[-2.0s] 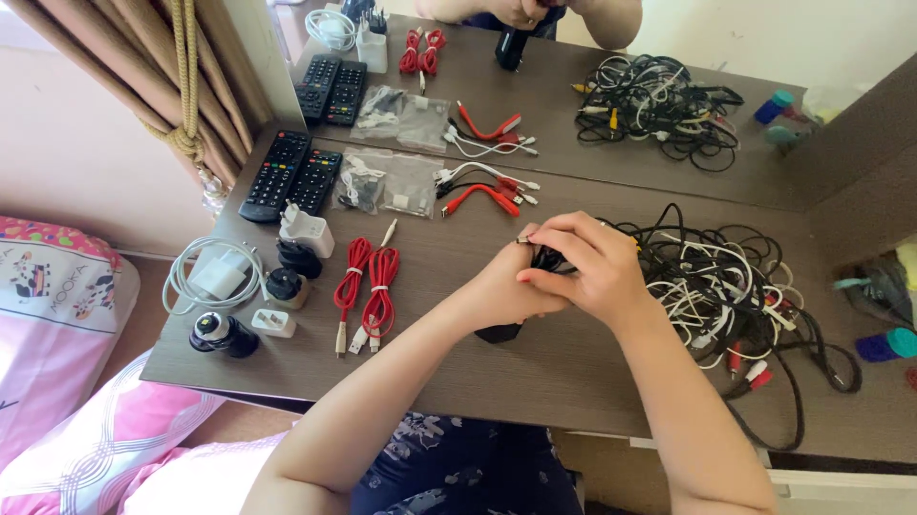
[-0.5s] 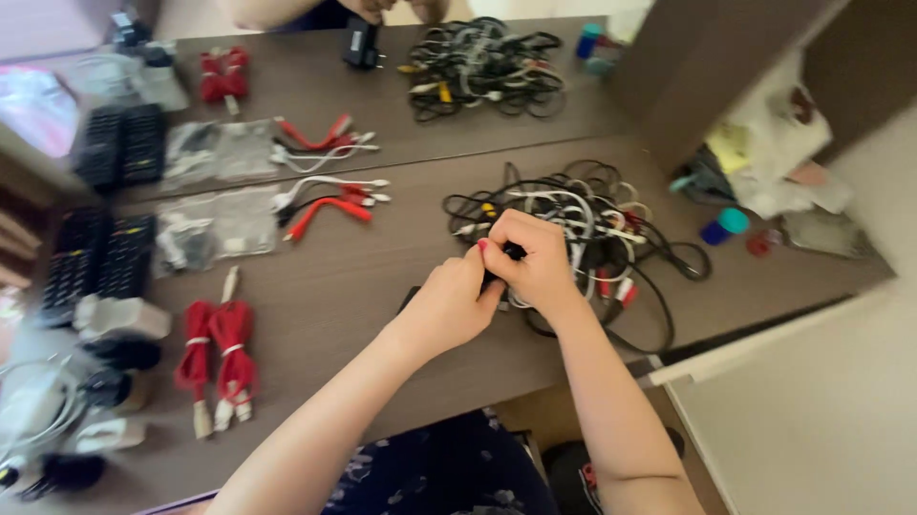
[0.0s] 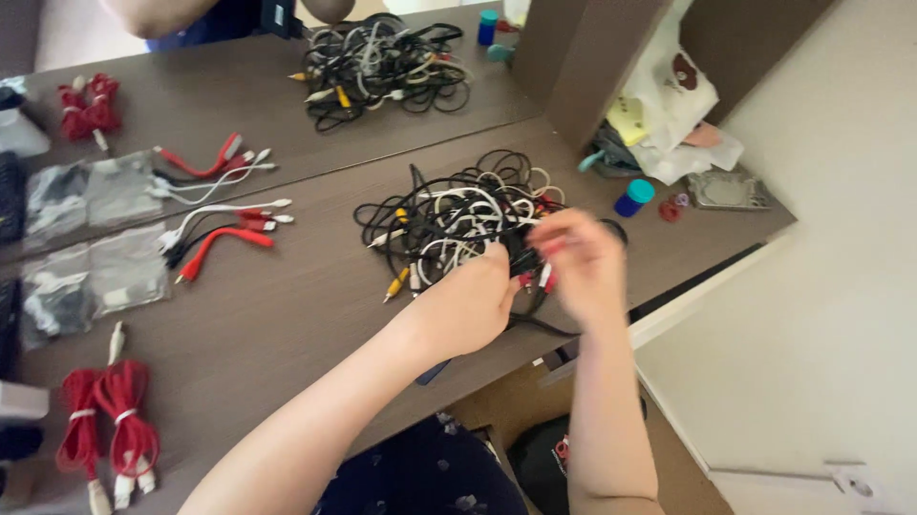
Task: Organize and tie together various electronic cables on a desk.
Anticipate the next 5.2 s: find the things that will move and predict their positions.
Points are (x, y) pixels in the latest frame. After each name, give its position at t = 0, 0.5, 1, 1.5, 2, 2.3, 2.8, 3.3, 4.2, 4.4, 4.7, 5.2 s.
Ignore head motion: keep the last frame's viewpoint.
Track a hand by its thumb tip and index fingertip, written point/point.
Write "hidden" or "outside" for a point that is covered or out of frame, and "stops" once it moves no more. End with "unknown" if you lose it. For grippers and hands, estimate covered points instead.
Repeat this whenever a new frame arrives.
black power adapter with cord: (513, 260) (555, 322) (542, 312) (380, 333) (259, 222) (239, 219) (234, 227) (283, 240) (287, 260) (264, 359) (256, 350) (198, 298)
purple elastic band: (682, 200) (698, 192) (707, 187) (449, 225) (231, 285) (212, 296) (240, 295) (217, 360) (153, 292) (193, 288) (193, 279) (93, 254)
left hand: (514, 282)/(495, 275) (627, 240)/(599, 246) (615, 235)/(591, 254) (401, 214)/(398, 236) (277, 233)/(277, 239) (259, 228)/(260, 237) (258, 232)/(259, 246) (302, 251)/(301, 261) (292, 282)/(301, 281) (288, 276)/(288, 295) (236, 249)/(262, 278) (116, 251)/(165, 255)
right hand: (545, 243)/(540, 234) (686, 199)/(696, 195) (712, 185)/(715, 181) (473, 224)/(474, 205) (293, 265)/(292, 247) (292, 270)/(286, 253) (325, 265)/(316, 260) (331, 317)/(341, 321) (276, 286)/(244, 263) (298, 279)/(265, 252) (280, 265)/(277, 248) (246, 210)/(226, 190)

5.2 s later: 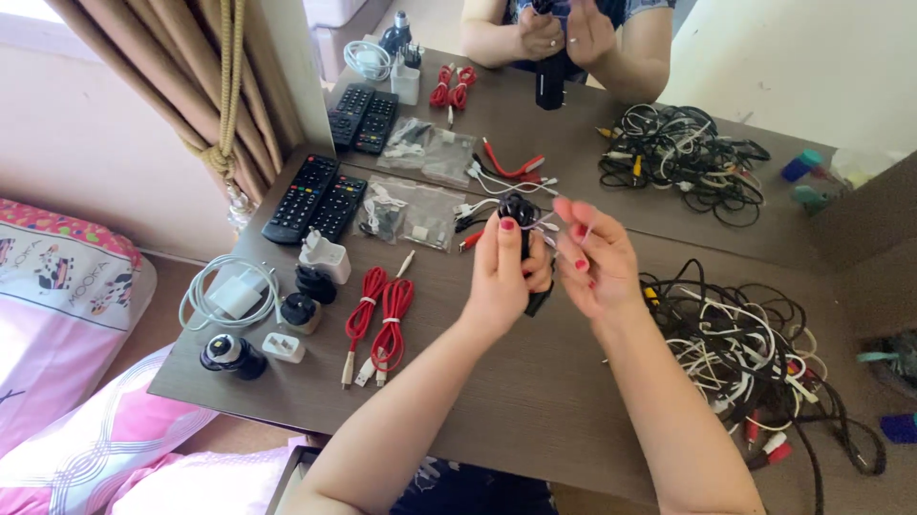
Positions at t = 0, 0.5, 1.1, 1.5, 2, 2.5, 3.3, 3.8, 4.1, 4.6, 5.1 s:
black power adapter with cord: (530, 279) (556, 255) (514, 348) (524, 336) (519, 337) (492, 387) (500, 350) (488, 324) (484, 318) (501, 320) (497, 320)
purple elastic band: (545, 225) (572, 243) (557, 260) (543, 246) (532, 241) (465, 307) (436, 319) (426, 318) (420, 318) (420, 318) (442, 311)
left hand: (508, 219)/(526, 236) (558, 260)/(557, 240) (537, 238)/(578, 250) (505, 211)/(565, 243) (521, 240)/(520, 263) (466, 324)/(446, 314) (443, 392)/(453, 347) (430, 397)/(439, 342) (416, 387)/(424, 340) (407, 364)/(386, 317) (455, 371)/(444, 316)
right hand: (584, 231)/(583, 211) (559, 257)/(556, 219) (568, 270)/(558, 240) (578, 255)/(567, 201) (497, 371)/(522, 313) (487, 426)/(501, 373) (534, 375)/(506, 354) (498, 363)/(487, 328) (481, 367)/(470, 318) (482, 383)/(470, 336) (491, 387)/(491, 326)

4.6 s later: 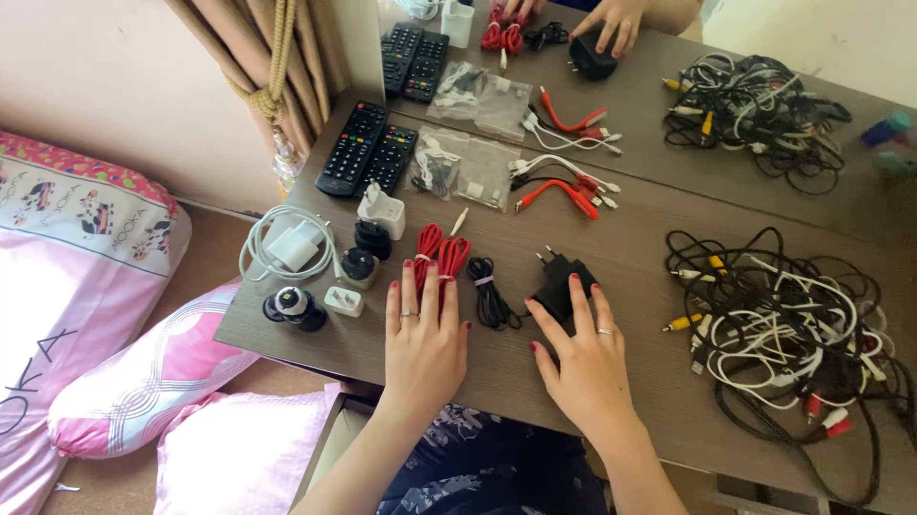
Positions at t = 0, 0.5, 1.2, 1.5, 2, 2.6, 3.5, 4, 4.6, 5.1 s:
black power adapter with cord: (559, 285) (556, 284) (554, 278) (555, 279) (555, 279) (555, 279) (555, 279) (555, 274) (534, 275) (534, 275)
purple elastic band: (483, 280) (501, 272) (500, 266) stops
coiled red cable with beige plugs: (426, 255) (426, 255) (426, 255) (426, 255) (426, 255) (426, 255) (409, 258) (401, 256) stops
left hand: (465, 324)/(446, 276) (512, 333)/(504, 277) (500, 314)/(486, 255) (505, 312)/(484, 251) (503, 340)/(513, 308) (512, 364)/(519, 342) (408, 320)/(408, 273) (450, 341)/(461, 304) (541, 360)/(563, 322) (733, 344)/(773, 288)
right hand: (537, 346)/(528, 299) (546, 351)/(550, 290) (551, 338)/(567, 282) (555, 335)/(577, 281) (562, 328)/(587, 283) (557, 333)/(579, 287) (439, 366)/(436, 318) (522, 328)/(542, 278) (555, 350)/(587, 293) (723, 409)/(763, 385)

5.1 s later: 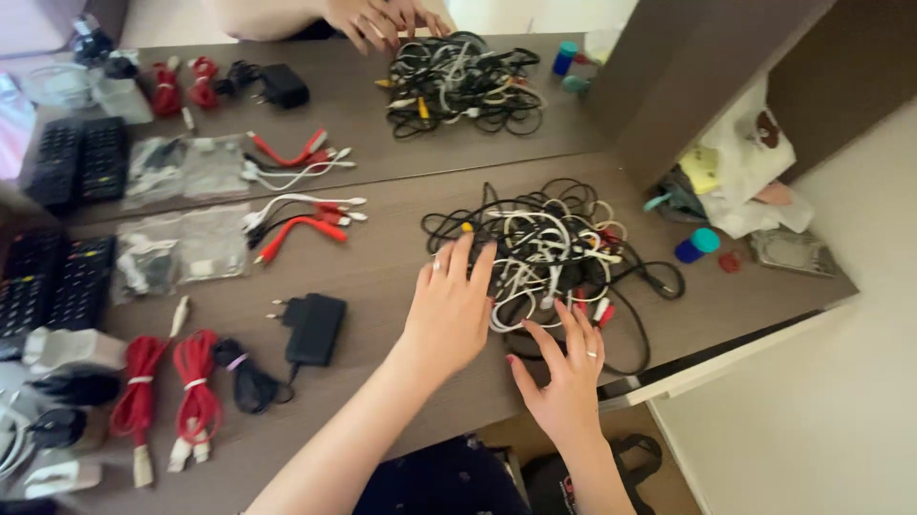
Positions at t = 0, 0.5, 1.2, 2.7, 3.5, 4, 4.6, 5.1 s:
white USB cable: hidden hidden hidden (494, 216) (465, 184) (492, 197) (458, 133) (554, 71)
tangled pile of cables: (547, 257) (538, 246) (503, 230) (540, 209) (539, 206) (551, 217) (543, 224) (569, 225)
left hand: (487, 303)/(487, 243) (484, 231)/(477, 219) (440, 199)/(434, 186) (456, 203)/(458, 202) (432, 204)/(447, 187) (490, 212)/(488, 213) (385, 96)/(397, 84) (572, 218)/(559, 175)
right hand: (513, 358)/(527, 323) (541, 343)/(548, 326) (524, 227)/(533, 173) (594, 180)/(598, 157) (475, 260)/(473, 245) (490, 252)/(481, 232) (563, 175)/(557, 179) (609, 68)/(597, 69)

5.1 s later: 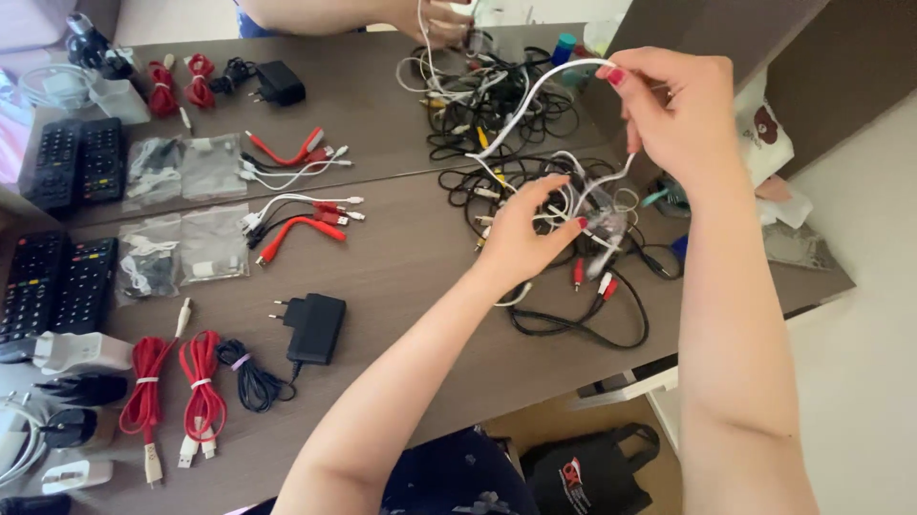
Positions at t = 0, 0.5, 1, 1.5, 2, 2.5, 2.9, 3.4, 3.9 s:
white USB cable: (559, 74) (679, 87) (577, 113) (620, 122) (612, 135) (664, 108) (653, 102) (629, 121) (555, 140)
tangled pile of cables: (573, 232) (577, 236) (564, 233) (555, 232) (551, 229) (556, 233) (563, 234) (544, 229) (544, 229)
left hand: (576, 225)/(563, 180) (539, 182)/(483, 137) (542, 199)/(544, 183) (491, 199)/(485, 184) (475, 190)/(500, 201) (518, 240)/(541, 231) (596, 214)/(577, 181) (617, 93)/(628, 98) (591, 89)/(604, 102)
right hand: (617, 71)/(604, 72) (836, 21)/(816, 39) (663, 107)/(638, 95) (705, 91)/(692, 83) (710, 109)/(701, 104) outside/(866, 48) outside/(878, 18) (748, 55)/(729, 64) (598, 144)/(600, 138)

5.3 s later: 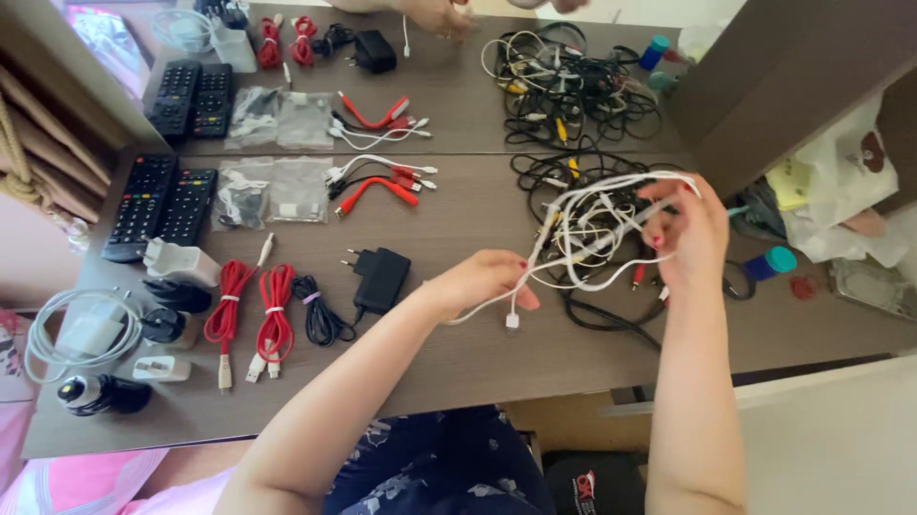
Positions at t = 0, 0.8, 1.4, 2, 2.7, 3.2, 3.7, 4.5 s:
white USB cable: (595, 236) (555, 237) (498, 263) (490, 287) (511, 255) (477, 247) (468, 236) (428, 244)
left hand: (517, 276)/(535, 272) (522, 317)/(518, 313) (450, 214)/(458, 222) (464, 227)/(481, 236) (482, 256)/(480, 260) (465, 225)/(485, 237) (454, 220)/(481, 217) (394, 189)/(422, 199)
right hand: (683, 187)/(664, 178) (532, 302)/(527, 291) (523, 291)/(512, 276) (525, 287)/(524, 281) (546, 261)/(541, 254) (477, 263)/(479, 252) (471, 263)/(473, 253) (509, 293)/(503, 288)

